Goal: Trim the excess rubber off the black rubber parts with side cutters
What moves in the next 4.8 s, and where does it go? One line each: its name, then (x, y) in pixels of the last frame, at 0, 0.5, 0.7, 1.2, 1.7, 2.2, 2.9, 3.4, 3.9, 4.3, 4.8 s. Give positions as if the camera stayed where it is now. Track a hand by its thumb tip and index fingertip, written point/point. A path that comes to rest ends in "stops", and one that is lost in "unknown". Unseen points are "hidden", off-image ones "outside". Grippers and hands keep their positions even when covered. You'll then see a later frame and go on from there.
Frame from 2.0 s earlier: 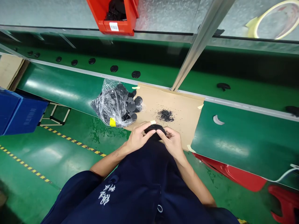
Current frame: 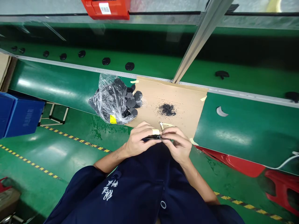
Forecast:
side cutters with pale yellow handles: (165, 125) (165, 125) (165, 125) (164, 127) (171, 123) (169, 115) (173, 114) (181, 117) (180, 119) (165, 118) (174, 118)
round black rubber assembly: (154, 138) (155, 148) (157, 135) (141, 124) (149, 113) (155, 109) (159, 109) (170, 111) (165, 110) (157, 114) (159, 113)
left hand: (161, 145)/(162, 134) (161, 146)/(159, 142) (154, 131)/(158, 132) (143, 120)/(141, 119) (153, 113)/(155, 111) (157, 111)/(160, 107) (161, 113)/(164, 108) (169, 114)/(179, 109) (169, 110)/(168, 107) (159, 115)/(164, 114) (162, 113)/(164, 110)
right hand: (161, 138)/(160, 134) (161, 144)/(160, 143) (161, 133)/(159, 133) (163, 129)/(165, 123) (169, 123)/(168, 119) (163, 117)/(165, 110) (170, 115)/(171, 113) (178, 115)/(180, 114) (172, 118)/(176, 115) (169, 118)/(164, 114) (171, 118)/(168, 113)

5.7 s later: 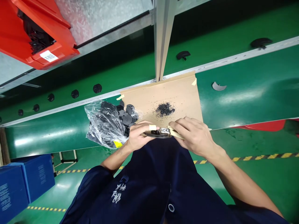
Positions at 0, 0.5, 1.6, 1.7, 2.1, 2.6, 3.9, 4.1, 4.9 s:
side cutters with pale yellow handles: (172, 132) (172, 132) (173, 133) (174, 130) (178, 119) (171, 123) (173, 129) stops
round black rubber assembly: (157, 133) (157, 134) (160, 134) (161, 131) (169, 119) (154, 117) (126, 81) (122, 83) (122, 83)
left hand: (161, 137)/(160, 128) (160, 136)/(160, 129) (163, 137)/(163, 130) (164, 136)/(164, 127) (170, 123)/(173, 117) (153, 112)/(154, 113) (131, 85)/(132, 79) (141, 92)/(144, 89) (153, 100)/(156, 97)
right hand: (172, 129)/(169, 126) (172, 129)/(171, 128) (175, 130)/(172, 129) (176, 128)/(173, 127) (179, 118)/(176, 117) (170, 123)/(169, 120) (173, 128)/(169, 122) (171, 128)/(168, 122) (171, 126)/(169, 121)

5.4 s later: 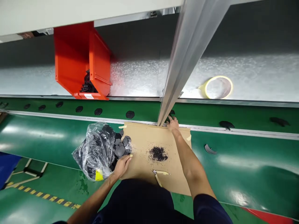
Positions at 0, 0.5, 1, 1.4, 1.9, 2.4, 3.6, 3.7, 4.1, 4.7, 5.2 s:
curved black rubber part: (171, 115) (172, 125) (130, 173) (127, 169) (126, 176) (127, 183) (116, 194) (117, 192) (121, 186) (122, 185) (124, 180)
black rubber disc: hidden hidden hidden hidden hidden (116, 148) (126, 180) (126, 179) (129, 177) (129, 180) (129, 175)
left hand: (130, 157)/(133, 158) (133, 152)/(134, 154) (135, 170)/(138, 168) (133, 177)/(136, 175) (117, 150)/(116, 144) (117, 149)/(117, 148) (123, 178)/(128, 170) (124, 177)/(128, 169) (128, 175)/(133, 165) (130, 183)/(137, 174) (131, 178)/(137, 171)
right hand: (165, 119)/(167, 117) (171, 126)/(171, 129) (136, 173)/(139, 169) (135, 170)/(137, 169) (129, 175)/(136, 170) (132, 179)/(137, 175) (126, 182)/(130, 181) (127, 180)/(131, 180) (130, 178)/(133, 180) (131, 185)/(131, 185) (131, 181)/(133, 189)

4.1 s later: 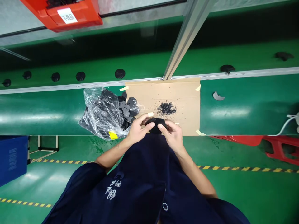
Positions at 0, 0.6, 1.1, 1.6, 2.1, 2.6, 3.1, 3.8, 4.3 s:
side cutters with pale yellow handles: (175, 123) (175, 123) (175, 123) (175, 123) (175, 123) (175, 123) (175, 123) (175, 123) (168, 127)
black rubber disc: (155, 124) (157, 125) (156, 121) (156, 126) (157, 128) (156, 131) (156, 129) (156, 130) (151, 123)
left hand: (154, 122)/(155, 115) (160, 126)/(165, 119) (160, 123)/(162, 118) (161, 129)/(166, 119) (161, 130)/(167, 123) (161, 134)/(168, 124) (163, 135)/(167, 124) (161, 126)/(164, 129) (156, 122)/(153, 121)
right hand: (158, 124)/(159, 127) (161, 128)/(160, 129) (160, 125)/(162, 132) (161, 129)/(157, 125) (161, 131)/(157, 126) (162, 133)/(157, 127) (164, 129)/(164, 125) (163, 129)/(163, 129) (167, 130)/(170, 122)

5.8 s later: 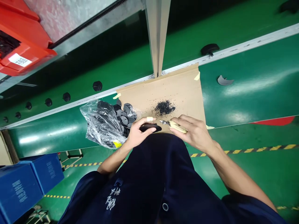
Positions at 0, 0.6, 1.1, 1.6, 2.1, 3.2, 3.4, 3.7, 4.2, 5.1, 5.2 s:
side cutters with pale yellow handles: (174, 126) (177, 115) (154, 135) (167, 129) (167, 131) (177, 116) (174, 116) (168, 123) stops
curved black rubber part: (151, 128) (157, 115) (145, 127) (145, 132) (147, 134) (165, 117) (151, 113) (118, 85) (118, 75) (109, 81) (109, 81)
black rubber disc: (150, 128) (156, 115) (144, 127) (143, 132) (145, 134) (164, 117) (150, 113) (118, 85) (118, 75) (109, 81) (109, 81)
curved black rubber part: (210, 49) (210, 49) (210, 49) (210, 49) (210, 49) (210, 49) (210, 49) (210, 49) (210, 49) (174, 52) (165, 67)
left hand: (157, 127)/(155, 120) (161, 114)/(159, 110) (151, 124)/(153, 119) (153, 130)/(153, 125) (155, 134)/(156, 127) (161, 119)/(164, 110) (151, 113)/(151, 110) (120, 86)/(122, 85) (121, 79)/(123, 77) (127, 114)/(130, 113) (126, 111)/(129, 107)
right hand: (170, 128)/(168, 120) (171, 117)/(173, 113) (160, 129)/(152, 125) (168, 125)/(163, 120) (168, 127)/(165, 122) (175, 115)/(173, 111) (174, 118)/(174, 113) (171, 124)/(169, 118) (170, 128)/(169, 120) (183, 63)/(187, 63) (179, 73)/(185, 72)

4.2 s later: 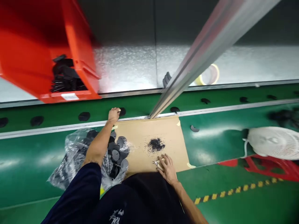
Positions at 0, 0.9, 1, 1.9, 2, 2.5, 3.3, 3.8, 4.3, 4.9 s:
curved black rubber part: (121, 111) (113, 115) stops
black rubber disc: (121, 111) (113, 115) stops
curved black rubber part: (175, 110) (169, 112) (167, 120) (144, 199) (144, 194) (150, 188) (153, 188) (151, 185) (150, 181) (150, 181)
black rubber disc: hidden (121, 141) (121, 140) (121, 149) (124, 152) (148, 177) (152, 182) (149, 182) (148, 178) (148, 178)
left hand: (119, 113)/(121, 112) (119, 147)/(121, 146) (117, 144)/(121, 140) (121, 148)/(121, 148) (123, 152)/(123, 151) (140, 182)/(150, 175) (144, 182)/(151, 175) (149, 184)/(148, 168) (149, 175)/(149, 167) (148, 174)/(147, 165)
right hand: (159, 166)/(158, 157) (169, 114)/(171, 115) (168, 121)/(171, 121) (141, 200)/(139, 193) (140, 193)/(140, 188) (146, 192)/(143, 175) (147, 185)/(144, 172) (149, 184)/(144, 174) (149, 182)/(150, 179) (151, 179)/(147, 173)

